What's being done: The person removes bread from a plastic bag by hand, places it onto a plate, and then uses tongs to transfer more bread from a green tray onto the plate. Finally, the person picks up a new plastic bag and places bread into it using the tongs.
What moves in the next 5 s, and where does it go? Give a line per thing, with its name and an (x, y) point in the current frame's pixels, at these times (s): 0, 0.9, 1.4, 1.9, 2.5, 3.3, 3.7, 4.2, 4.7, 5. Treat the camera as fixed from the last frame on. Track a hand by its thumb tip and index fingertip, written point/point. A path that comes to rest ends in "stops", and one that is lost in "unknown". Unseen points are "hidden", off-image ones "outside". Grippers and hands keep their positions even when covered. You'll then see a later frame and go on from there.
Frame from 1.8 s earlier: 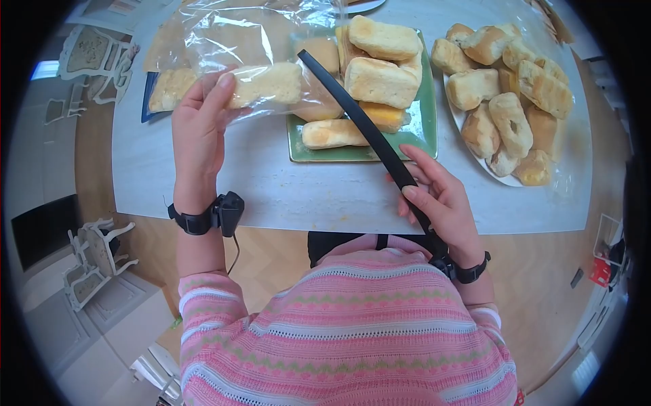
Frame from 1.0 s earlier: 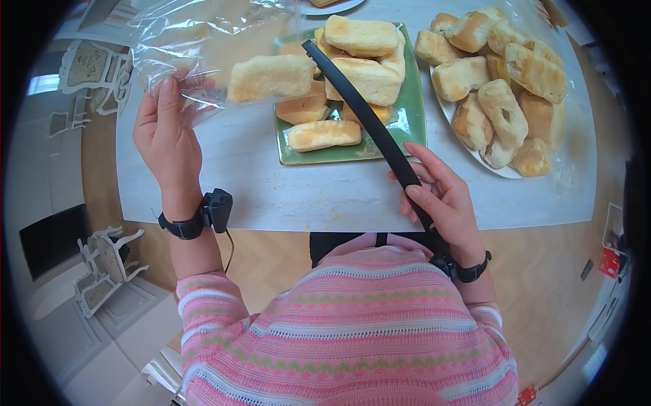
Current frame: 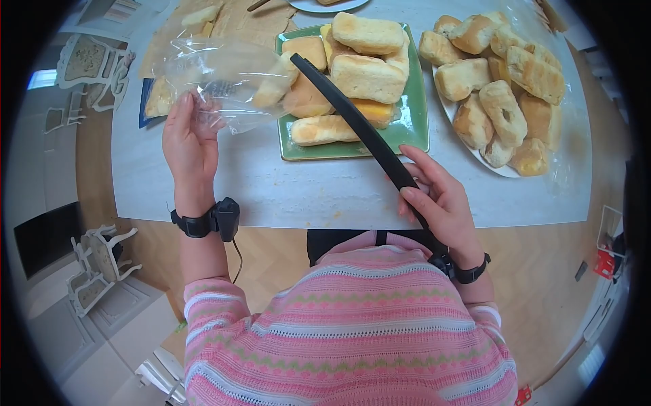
black tongs: (371, 137) (353, 131) (349, 131) (371, 107) (356, 109) (415, 94) (436, 99) (409, 96) stops
clear plastic bag: (226, 83) (245, 79) (250, 77) (258, 74) (247, 78) (243, 68) (232, 88) (258, 125) (303, 120) (370, 111)
pale oblong bread roll: (276, 82) (272, 76) (275, 76) (293, 66) (306, 60) (295, 55) stops
left hand: (183, 97)/(196, 92) (205, 102)/(215, 93) (210, 102)/(224, 86) (208, 100)/(231, 78) (202, 102)/(223, 81) (185, 105)/(201, 82) (180, 138)/(188, 111) (208, 171)/(219, 141) (249, 182)/(250, 140) (340, 180)/(331, 154)
right hand: (406, 193)/(405, 148) (385, 186)/(374, 131) (364, 168)/(343, 112) (401, 160)/(384, 105) (396, 161)/(376, 114) (436, 158)/(445, 112) (445, 160)/(461, 121) (416, 132)/(436, 97) (425, 161)/(428, 117) (456, 177)/(457, 137)

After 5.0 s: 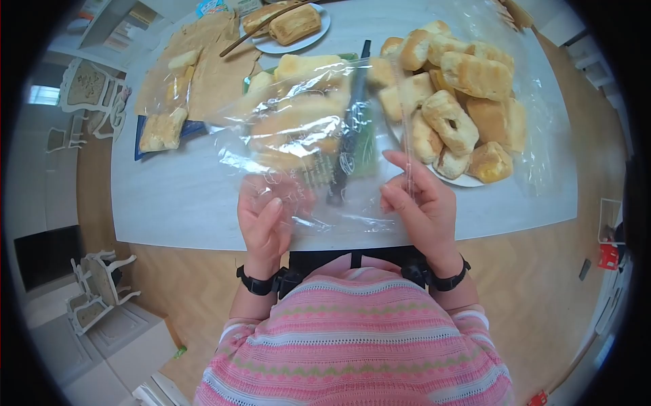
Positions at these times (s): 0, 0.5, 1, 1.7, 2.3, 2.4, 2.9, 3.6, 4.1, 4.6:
clear plastic bag: (315, 142) (496, 184) (550, 140) (496, 68) stops
clear plastic zip bag: (175, 77) (175, 77) (175, 77) (175, 77) (175, 77) (175, 77) (175, 77) (183, 79) (195, 72) (166, 68)
brown and yellow sandwich cake: (184, 81) (184, 81) (184, 81) (184, 81) (184, 81) (184, 81) (186, 81) (189, 81) (202, 75) (154, 52)
pale oblong bread roll: (184, 59) (184, 59) (184, 59) (184, 59) (184, 59) (184, 59) (184, 59) (193, 57) (205, 52) (166, 33)
left hand: (276, 204)/(270, 183) (328, 204)/(320, 185) (342, 201)/(337, 187) (346, 199)/(342, 180) (178, 134)/(161, 119) (172, 114)/(153, 100) (180, 86)/(168, 82) (168, 69)/(162, 69) (170, 68)/(166, 74) (133, 43)/(136, 43)
right hand: (386, 192)/(386, 155) (525, 204)/(523, 185) (562, 177)/(560, 173) (528, 146)/(530, 127) (537, 158)/(544, 145) (535, 161)/(544, 147) (531, 193)/(541, 175) (516, 186)/(525, 170) (512, 196)/(521, 179) (503, 195)/(512, 177)

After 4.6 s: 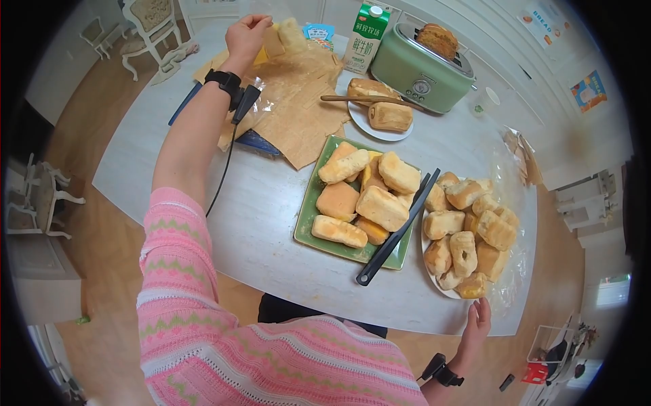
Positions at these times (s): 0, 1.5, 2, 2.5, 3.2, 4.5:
black tongs: (403, 228) (403, 228) (403, 228) (403, 228) (401, 232) (389, 245)
clear plastic zip bag: (267, 66) (418, 218) (374, 194) (323, 173) (325, 177) (344, 205)
square bun with yellow custard center: hidden (340, 182) (290, 161) (243, 147) (254, 148) (318, 155)
brown and yellow sandwich cake: (272, 43) (401, 231) (358, 211) (309, 190) (315, 192) (332, 207)
pale oblong bread roll: (291, 36) (409, 256) (353, 241) (304, 221) (306, 224) (308, 233)
left hand: (270, 18)/(268, 19) (354, 212)/(342, 153) (329, 200)/(356, 190) (292, 184)/(302, 171) (298, 181)/(308, 172) (326, 181)/(331, 172)
right hand: (474, 308)/(483, 297) (420, 263)/(426, 219) (374, 260)/(381, 220) (406, 259)/(416, 244) (397, 259)/(403, 261) (409, 292)/(405, 260)

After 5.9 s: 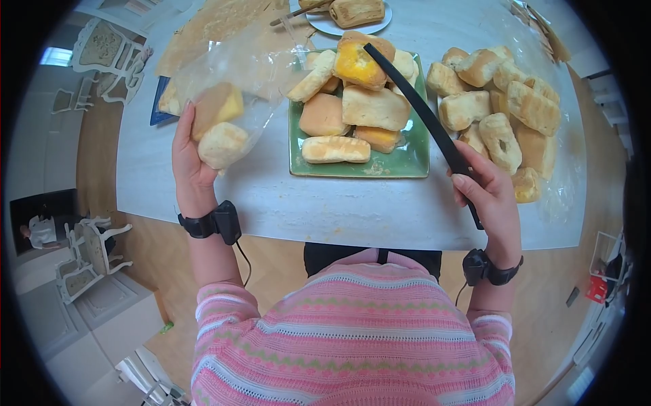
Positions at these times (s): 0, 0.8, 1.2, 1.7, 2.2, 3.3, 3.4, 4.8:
black tongs: (433, 124) (416, 124) (423, 121) (409, 122) (347, 180) (473, 182) (477, 192) (466, 183)
clear plastic zip bag: (236, 96) (241, 102) (254, 102) (250, 99) (266, 121) (257, 131) (257, 128) (278, 135)
square bun with yellow custard center: (362, 61) (341, 68) stops
brown and yellow sandwich cake: (215, 110) (228, 112) (239, 111) (236, 118) (263, 132) (420, 126) (428, 141) (415, 137)
pale oblong bread roll: (223, 145) (234, 146) (247, 147) (246, 155) (259, 175) (236, 187) (236, 185) (267, 189)
left hand: (187, 107)/(208, 91) (197, 112)/(221, 95) (207, 110)/(230, 97) (194, 119)/(215, 100) (205, 123)/(224, 103) (194, 142)/(208, 131) (196, 143)/(209, 132) (213, 152)/(227, 139)
right hand: (456, 180)/(454, 145) (450, 177)/(447, 139) (457, 175)/(460, 139) (457, 188)/(460, 146) (431, 207)/(418, 166) (504, 236)/(500, 201) (508, 240)/(504, 206) (492, 216)/(494, 189)

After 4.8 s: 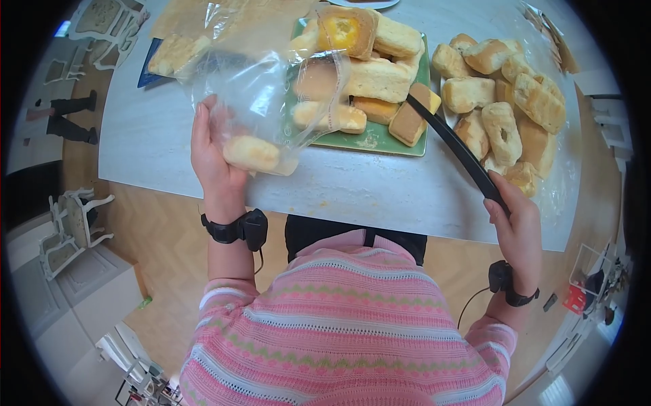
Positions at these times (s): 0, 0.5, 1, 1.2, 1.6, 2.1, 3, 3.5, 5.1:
black tongs: (470, 162) (483, 162) (466, 149) (426, 154) (391, 170) (388, 156) (471, 113) (467, 121) (468, 129)
clear plastic zip bag: (270, 96) (274, 99) (281, 96) (277, 97) (273, 102) (286, 92) (272, 92) stops
pale oblong bread roll: (252, 153) (268, 150) (282, 150) (285, 152) (284, 153) (300, 142) (418, 47) (416, 53) (423, 59)
left hand: (198, 110)/(215, 97) (200, 114)/(218, 100) (205, 112)/(226, 99) (206, 111)/(227, 98) (205, 112)/(229, 98) (203, 113)/(230, 97) (201, 119)/(223, 104) (206, 120)/(226, 107) (212, 122)/(233, 109)
right hand: (490, 204)/(493, 176) (514, 217)/(515, 185) (512, 213)/(517, 172) (489, 206)/(484, 163) (463, 204)/(447, 164) (453, 188)/(438, 153) (482, 167)/(482, 141) (476, 173)/(482, 149) (473, 178)/(481, 155)

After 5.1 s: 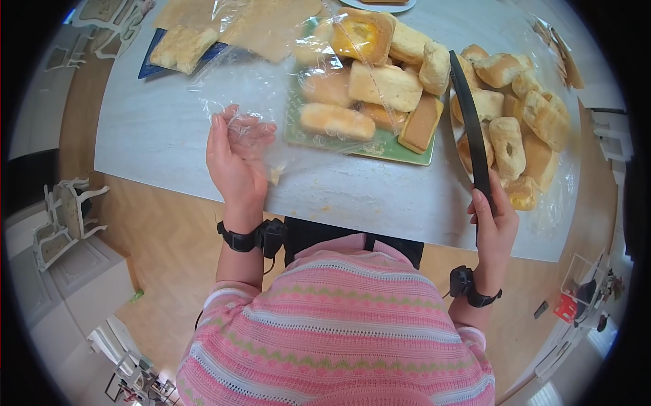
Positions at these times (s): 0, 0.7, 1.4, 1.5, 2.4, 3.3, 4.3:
black tongs: (475, 142) (477, 144) (484, 139) (484, 141) (492, 137) (481, 134) (537, 175)
clear plastic zip bag: (280, 91) (278, 92) (284, 93) (284, 93) (287, 94) (305, 96) (442, 146)
right hand: (477, 192)/(486, 169) (478, 195)/(487, 172) (481, 191)/(491, 168) (482, 192)/(492, 169) (483, 192)/(493, 166) (471, 191)/(480, 163) (497, 196)/(505, 184)

